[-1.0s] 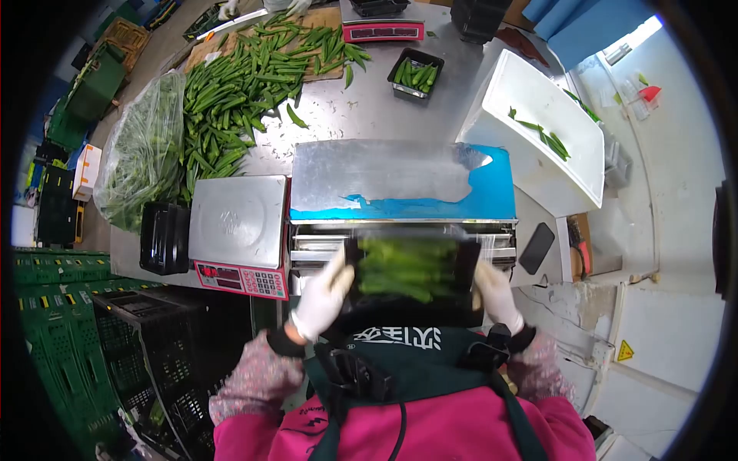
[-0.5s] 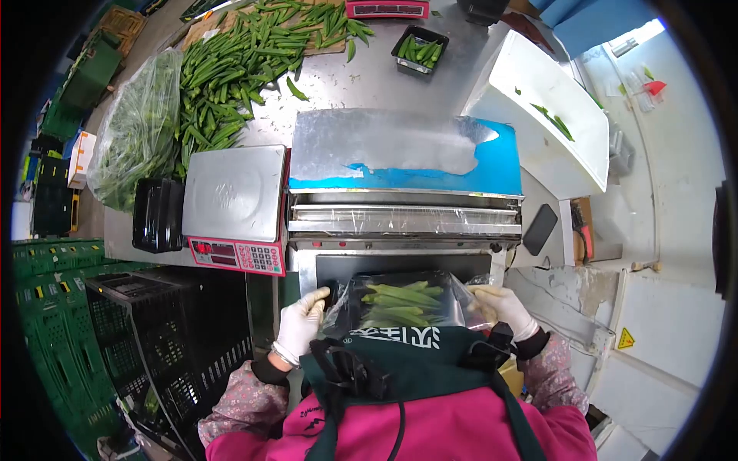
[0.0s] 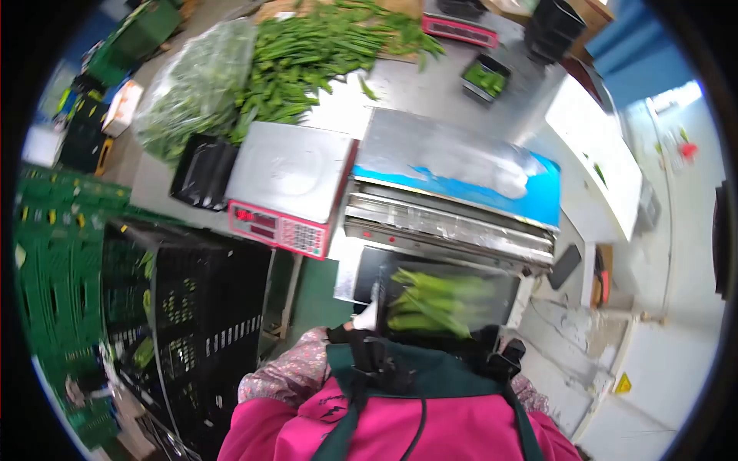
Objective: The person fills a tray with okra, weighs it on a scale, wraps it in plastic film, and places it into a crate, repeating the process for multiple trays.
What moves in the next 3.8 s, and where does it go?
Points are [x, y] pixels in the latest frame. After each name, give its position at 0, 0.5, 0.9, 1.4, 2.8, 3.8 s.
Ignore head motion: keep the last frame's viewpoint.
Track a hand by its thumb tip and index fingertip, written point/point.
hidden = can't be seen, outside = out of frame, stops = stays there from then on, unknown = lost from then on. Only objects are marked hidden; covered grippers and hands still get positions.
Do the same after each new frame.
film-wrapped black tray of okra: [436, 304] [429, 291] [327, 261] [108, 286] hidden hidden
left hand: [416, 311]/[420, 279] [377, 307]/[396, 299] [258, 293]/[277, 276] [108, 329]/[115, 311] [204, 191]/[195, 179] [204, 192]/[201, 179]
right hand: [472, 310]/[472, 303] [483, 271]/[475, 261] [366, 237]/[356, 232] [291, 212]/[282, 214] [297, 110]/[290, 90] [279, 107]/[266, 84]

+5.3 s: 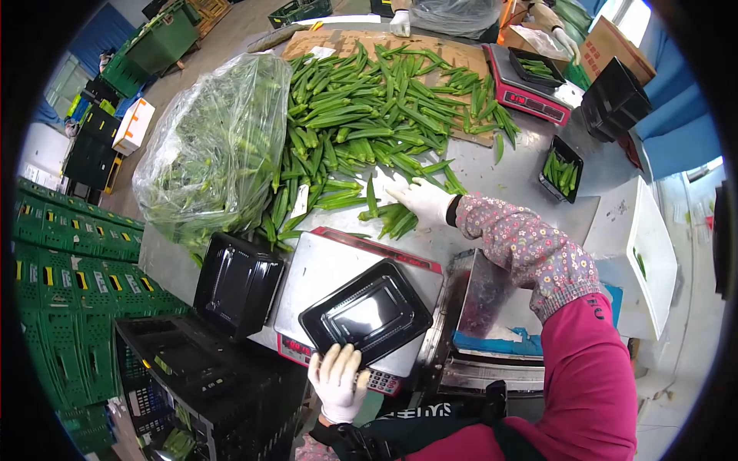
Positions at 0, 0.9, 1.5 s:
handful of green okra pods: [397, 218] [356, 323] [372, 319]
left hand: [363, 368]/[354, 353] [331, 353]/[300, 318] [335, 346]/[332, 325]
right hand: [421, 226]/[390, 188] [377, 320]/[347, 295] [438, 205]/[453, 179]

